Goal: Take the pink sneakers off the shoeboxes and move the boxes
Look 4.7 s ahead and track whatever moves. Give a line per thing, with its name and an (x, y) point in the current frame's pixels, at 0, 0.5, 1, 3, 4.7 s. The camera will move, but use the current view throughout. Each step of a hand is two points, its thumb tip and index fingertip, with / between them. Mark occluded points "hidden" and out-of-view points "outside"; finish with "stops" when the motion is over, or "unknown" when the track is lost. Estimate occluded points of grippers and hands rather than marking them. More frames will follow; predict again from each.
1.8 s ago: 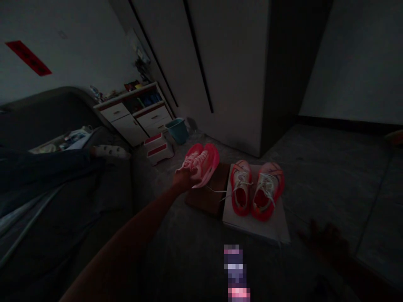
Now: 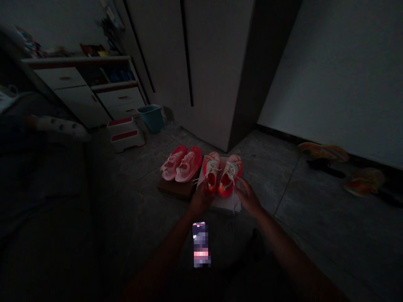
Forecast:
pair of coral-pink sneakers with white laces: (222, 174) (221, 174) (220, 174) (218, 168) (220, 165)
brown shoebox: (178, 184) (178, 184) (180, 184) (185, 188) (185, 188)
white shoebox: (224, 195) (224, 195) (217, 194) (217, 187) (217, 187)
left hand: (212, 195)/(209, 179) (206, 193)/(204, 181) (171, 183)/(162, 181) unknown
right hand: (234, 186)/(235, 178) (220, 193)/(227, 182) (223, 208)/(236, 189) (225, 189)/(222, 181) (218, 184)/(216, 177)

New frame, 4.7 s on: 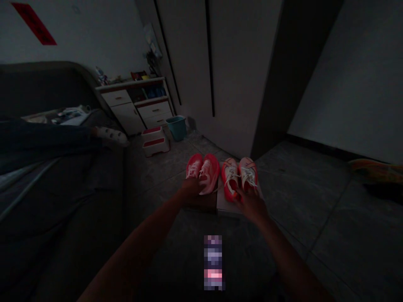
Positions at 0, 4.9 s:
pair of pink sneakers: (203, 172) (177, 175)
pair of coral-pink sneakers with white laces: (239, 177) (163, 189)
brown shoebox: (202, 197) (200, 179)
white shoebox: (234, 200) (249, 188)
left hand: (202, 184)/(201, 182) (205, 193)/(192, 185)
right hand: (236, 197)/(235, 189) (271, 199)/(274, 193)

